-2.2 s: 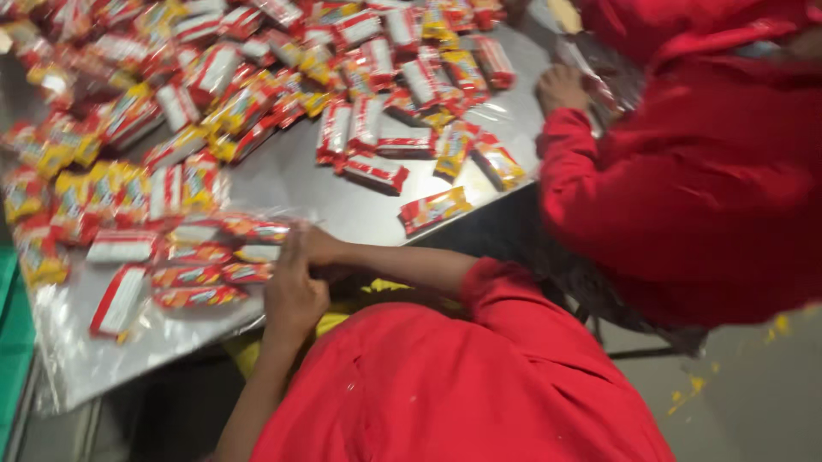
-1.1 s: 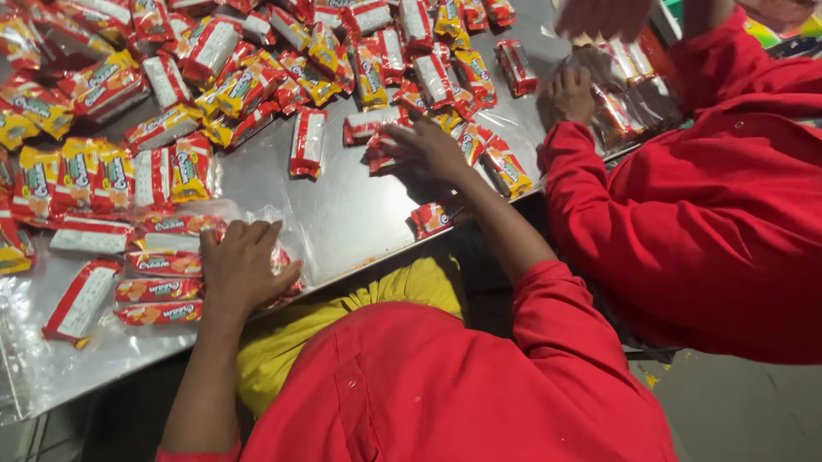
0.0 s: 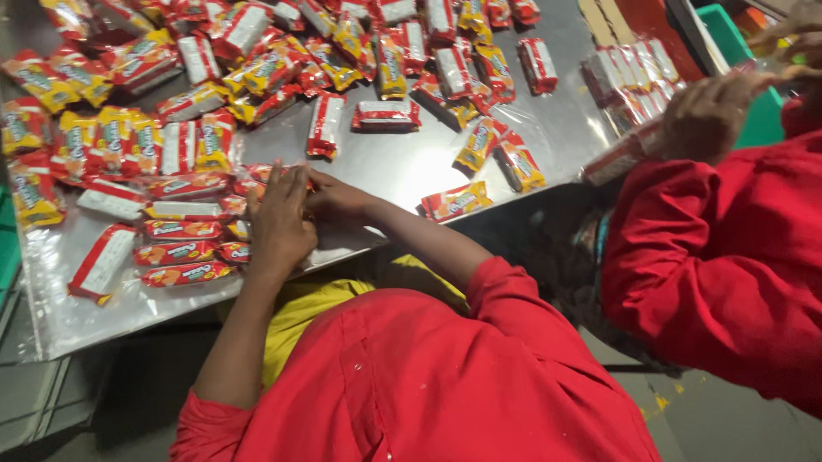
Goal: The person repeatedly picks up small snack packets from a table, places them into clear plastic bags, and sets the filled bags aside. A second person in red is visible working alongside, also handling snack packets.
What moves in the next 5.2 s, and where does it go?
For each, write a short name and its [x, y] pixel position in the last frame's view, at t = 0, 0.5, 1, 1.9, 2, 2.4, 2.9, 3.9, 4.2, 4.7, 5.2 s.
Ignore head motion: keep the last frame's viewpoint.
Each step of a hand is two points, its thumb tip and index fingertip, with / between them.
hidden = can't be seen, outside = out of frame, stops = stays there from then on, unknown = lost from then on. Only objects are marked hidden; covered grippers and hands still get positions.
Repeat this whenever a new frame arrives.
clear plastic bag of snack packets: [218, 225] [234, 210] [523, 63] [431, 38] stops
clear plastic bag: hidden hidden [228, 229] [232, 232] [241, 235] [239, 228] [228, 232] [252, 230] [261, 226] [235, 230] [257, 223]
bunch of red and yellow snack packets: [455, 201] [455, 201] [455, 201] [455, 201] [455, 201] [455, 201] [439, 215] [382, 126] [339, 69] [378, 132] [328, 163]
left hand: [308, 221]/[308, 165] [337, 242]/[344, 196] [283, 220]/[271, 198] [269, 215]/[267, 217] [283, 215]/[268, 216] [282, 240]/[276, 242] [218, 243]/[209, 242] [268, 252]/[279, 232] [268, 253]/[278, 227] [284, 237]/[284, 231] [308, 233]/[304, 195]
right hand: [304, 204]/[292, 183] [312, 189]/[312, 179] [562, 83]/[570, 76] [317, 202]/[317, 206] [309, 199]/[310, 212] [297, 215]/[292, 225] [429, 222]/[428, 192] [395, 143]/[400, 107] [342, 108]/[351, 67] [399, 170]/[387, 129] [349, 194]/[356, 137]

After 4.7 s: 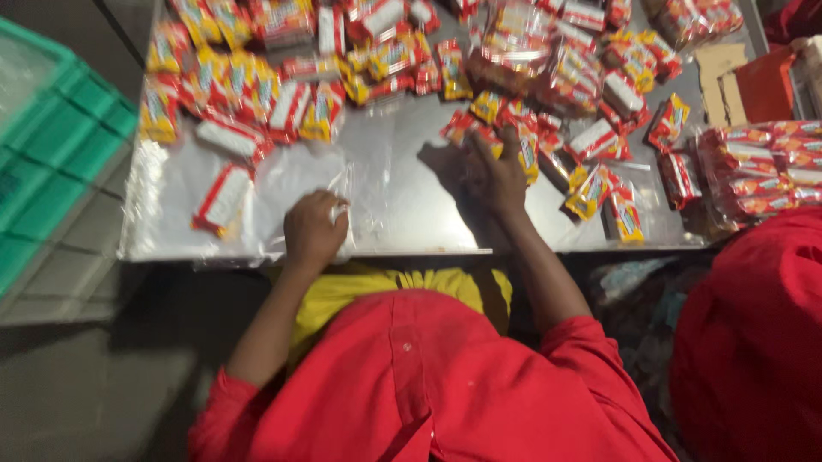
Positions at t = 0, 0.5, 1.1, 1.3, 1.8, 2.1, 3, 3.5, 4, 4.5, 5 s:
clear plastic bag: [306, 193] [324, 191] [307, 189] [301, 192] [313, 188] [312, 182] [308, 194] [314, 181] [318, 189] [332, 198] [340, 196]
bunch of red and yellow snack packets: [473, 133] [427, 151] [358, 178] [356, 182] [354, 186] [325, 179] [315, 193] [311, 177] [300, 202] [319, 205] [322, 207]
bunch of red and yellow snack packets: hidden hidden hidden hidden hidden hidden [519, 163] [519, 163] [519, 163] [540, 173] [506, 96]
left hand: [344, 211]/[345, 205] [363, 212]/[370, 175] [360, 221]/[358, 204] [354, 221]/[350, 196] [340, 210]/[337, 149] [355, 207]/[369, 164] [383, 222]/[396, 180] [418, 263]/[436, 211] [360, 221]/[356, 173] stops
right hand: [466, 174]/[469, 132] [419, 185]/[442, 132] [364, 214]/[379, 155] [362, 221]/[372, 159] [385, 202]/[351, 180] [374, 207]/[351, 184] [356, 222]/[336, 186] [325, 197]/[326, 151] [352, 217]/[334, 190] [494, 194]/[511, 160] [476, 125]/[498, 97]

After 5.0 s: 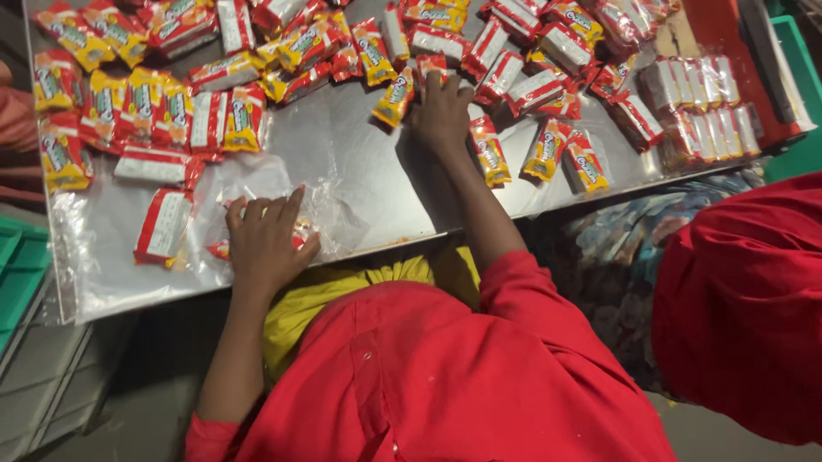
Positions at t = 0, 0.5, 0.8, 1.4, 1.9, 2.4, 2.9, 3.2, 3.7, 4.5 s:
clear plastic bag: [280, 216] [245, 217] [226, 219] [257, 184] [267, 180] [271, 172] [253, 192] [263, 185] [273, 180] [267, 192]
bunch of red and yellow snack packets: [257, 234] [233, 226] [205, 230] [238, 214] [237, 206] [241, 199] [231, 210] [237, 198] [240, 189] [240, 206]
bunch of red and yellow snack packets: [433, 74] [366, 182] [287, 184] [250, 163] [269, 164] [275, 149] [249, 174] [278, 161] [295, 148] [274, 171]
red and yellow snack packet: [394, 99] [312, 173] [316, 165] [324, 149] [332, 134] [332, 134] [332, 134] [358, 134] [527, 120] [440, 169]
left hand: [315, 234]/[298, 186] [286, 222]/[281, 168] [288, 218]/[285, 156] [344, 222]/[357, 163] [359, 242]/[367, 182] [356, 247]/[363, 183] [325, 222]/[338, 175] [321, 224]/[330, 164] [324, 212]/[333, 155] [337, 235]/[339, 165]
right hand: [418, 106]/[433, 73] [395, 207]/[391, 171] [306, 206]/[281, 194] [317, 194]/[297, 167] [306, 195]/[298, 166] [301, 187]/[297, 161] [324, 206]/[316, 184] [384, 130]/[370, 112] [486, 158]/[504, 129] [446, 198]/[450, 162]

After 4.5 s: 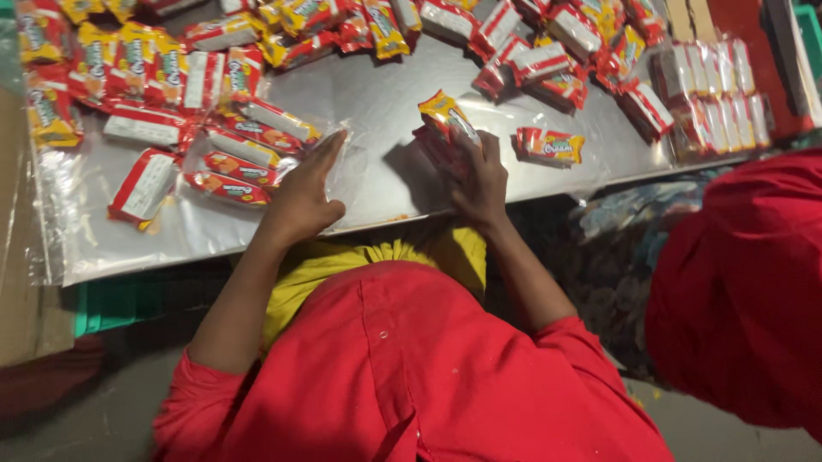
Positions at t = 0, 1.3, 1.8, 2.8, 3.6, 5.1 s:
clear plastic bag: [263, 157] [140, 189] [145, 182] [152, 115] [159, 152] [85, 218]
bunch of red and yellow snack packets: [235, 169] [215, 174] [208, 170] [194, 154] [203, 158] [185, 167]
bunch of red and yellow snack packets: [272, 127] [251, 121] [255, 127] [263, 121] [260, 120] [237, 124]
red and yellow snack packet: [447, 128] [282, 168] [259, 182] hidden hidden hidden
bunch of red and white snack packets: hidden hidden hidden outside [400, 149] [295, 152]
left hand: [335, 204]/[338, 131] [340, 230]/[340, 164] [320, 235]/[313, 199] [349, 215]/[310, 164] [328, 158]/[317, 166] [343, 142]/[346, 134]
right hand: [447, 170]/[453, 131] [334, 207]/[316, 158] [333, 226]/[319, 173] [363, 43]/outside [414, 145]/[422, 113] [350, 181]/[339, 136]

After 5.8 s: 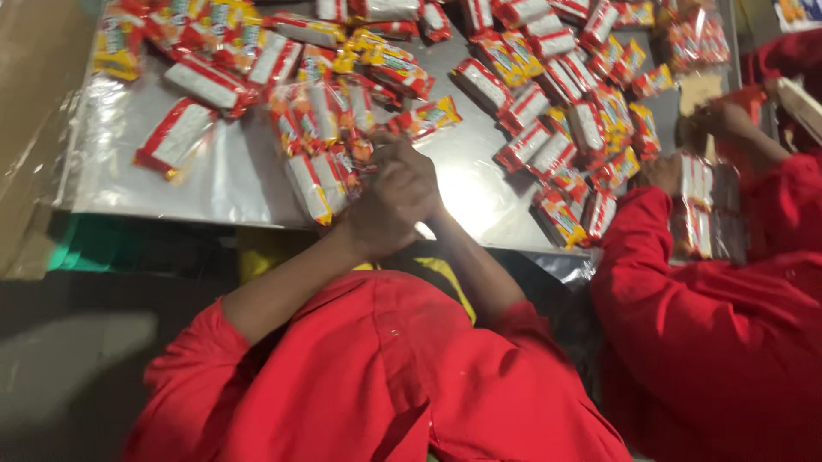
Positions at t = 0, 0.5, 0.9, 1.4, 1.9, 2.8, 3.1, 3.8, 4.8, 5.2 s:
clear plastic bag: [324, 148] [644, 116] [665, 94] stops
clear plastic bag: hidden [313, 147] [313, 147] [313, 147] [313, 147] [215, 80] [307, 149] [296, 151] [293, 152] [284, 142]
red and yellow snack packet: [425, 119] [425, 119] [425, 119] [425, 119] [460, 101] [427, 106] stops
left hand: [424, 219]/[438, 200] [402, 197]/[406, 185] [444, 195]/[457, 163] [437, 183]/[446, 139] [451, 177]/[460, 113] [260, 131]/[243, 97] [324, 166]/[309, 127] [294, 166]/[255, 108] [302, 134]/[277, 100] [327, 202]/[294, 191]
right hand: [376, 175]/[375, 159] [688, 127]/[680, 128] [485, 192]/[490, 176] [512, 182]/[519, 155] [514, 175]/[520, 161] [363, 184]/[367, 166] [357, 171]/[371, 149] [384, 139]/[376, 141] [335, 203]/[330, 191] [336, 180]/[338, 163]

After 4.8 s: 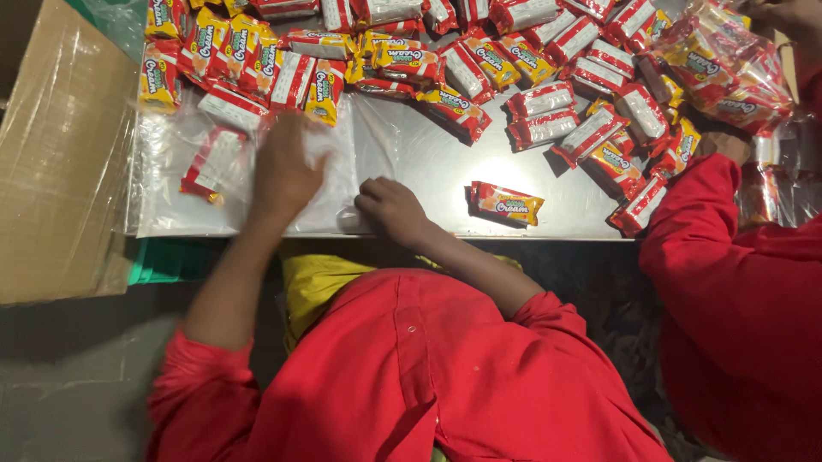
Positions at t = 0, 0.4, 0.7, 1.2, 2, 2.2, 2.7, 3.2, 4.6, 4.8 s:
clear plastic bag: [321, 173] [313, 165] [303, 171] [299, 170] [321, 171] [316, 177] [330, 166] [330, 171] [328, 187] [335, 190]
bunch of red and yellow snack packets: [505, 203] [505, 203] [505, 203] [505, 203] [516, 196] [510, 188] [575, 95] [474, 125] [326, 183] [334, 181]
left hand: [332, 151]/[308, 122] [360, 213]/[328, 205] [358, 220]/[338, 204] [318, 190]/[317, 192] [328, 207]/[334, 210] [329, 211]/[336, 213] [316, 209]/[333, 196] [350, 185]/[353, 169] [355, 224]/[374, 204] [353, 216]/[349, 197]
right hand: [369, 212]/[363, 201] [367, 192]/[369, 174] [349, 191]/[361, 153] [365, 178]/[365, 177] [461, 206]/[467, 169] [479, 205]/[488, 161] [533, 144]/[535, 97] [445, 167]/[453, 119] [346, 213]/[341, 167] [347, 227]/[341, 185]

